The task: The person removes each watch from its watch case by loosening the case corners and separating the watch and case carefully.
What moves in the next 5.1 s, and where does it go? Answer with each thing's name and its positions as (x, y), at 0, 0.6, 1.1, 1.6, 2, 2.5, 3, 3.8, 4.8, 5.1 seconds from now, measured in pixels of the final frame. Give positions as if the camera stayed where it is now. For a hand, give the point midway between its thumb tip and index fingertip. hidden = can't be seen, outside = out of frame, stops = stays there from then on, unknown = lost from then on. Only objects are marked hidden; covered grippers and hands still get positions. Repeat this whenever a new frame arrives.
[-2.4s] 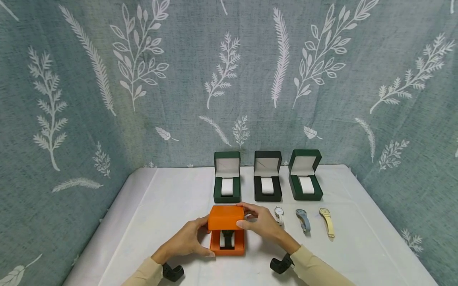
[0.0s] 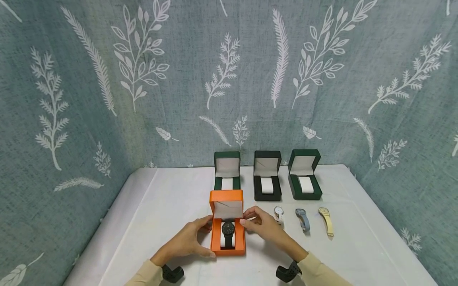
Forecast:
left hand: (209, 232) (209, 232) (209, 230) (213, 229) (216, 231) (218, 234) (219, 233) (221, 231) stops
right hand: (236, 217) (235, 228) (235, 230) (235, 230) (235, 229) (235, 230) (235, 230) (235, 230) (235, 230) (237, 226)

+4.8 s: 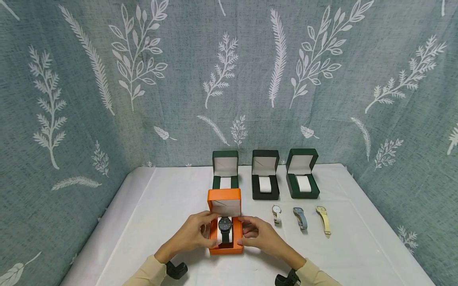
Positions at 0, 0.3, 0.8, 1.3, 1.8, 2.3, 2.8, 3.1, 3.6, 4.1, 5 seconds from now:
black wristwatch: (225, 227) (226, 227) (227, 227) (228, 227) (228, 226) (228, 224) (229, 225) (229, 226) (231, 225) (232, 226) (244, 223)
right hand: (233, 228) (235, 225) (228, 224) (223, 225) (220, 226) (220, 225) (220, 226) (220, 227) (222, 226) (222, 227) (234, 224)

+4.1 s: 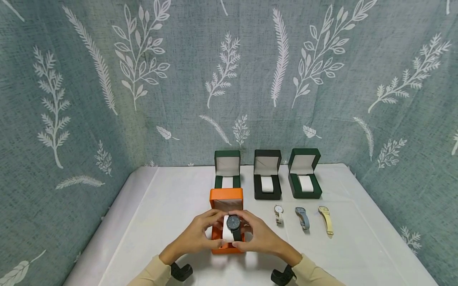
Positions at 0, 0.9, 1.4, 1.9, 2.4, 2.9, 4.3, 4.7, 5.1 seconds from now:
black wristwatch: (234, 226) (245, 223) (253, 217) stops
right hand: (224, 226) (236, 224) (245, 217) (248, 216) (250, 215) (249, 209) (247, 212) (241, 218) (235, 226)

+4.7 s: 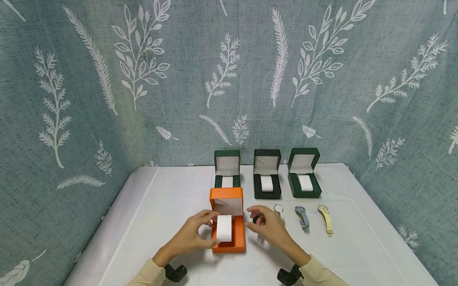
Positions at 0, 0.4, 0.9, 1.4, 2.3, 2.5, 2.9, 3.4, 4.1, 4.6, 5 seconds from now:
left hand: (215, 225) (214, 225) (214, 224) (215, 223) (219, 223) (220, 226) (220, 227) (218, 227) (208, 226) (209, 229) (204, 226)
right hand: (241, 217) (235, 225) (233, 231) (232, 231) (232, 231) (231, 231) (231, 231) (233, 230) (235, 232) (233, 234) (229, 231)

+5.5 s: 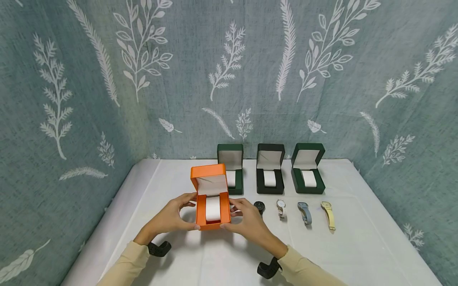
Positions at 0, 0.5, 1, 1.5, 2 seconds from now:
orange watch box: (211, 198) (197, 187) (190, 182) (190, 178) (188, 176)
white watch cushion: (213, 209) (199, 198) (190, 192) (189, 188) (188, 186)
left hand: (194, 208) (181, 197) (174, 191) (173, 187) (173, 185)
right hand: (218, 211) (204, 200) (195, 193) (191, 195) (191, 192)

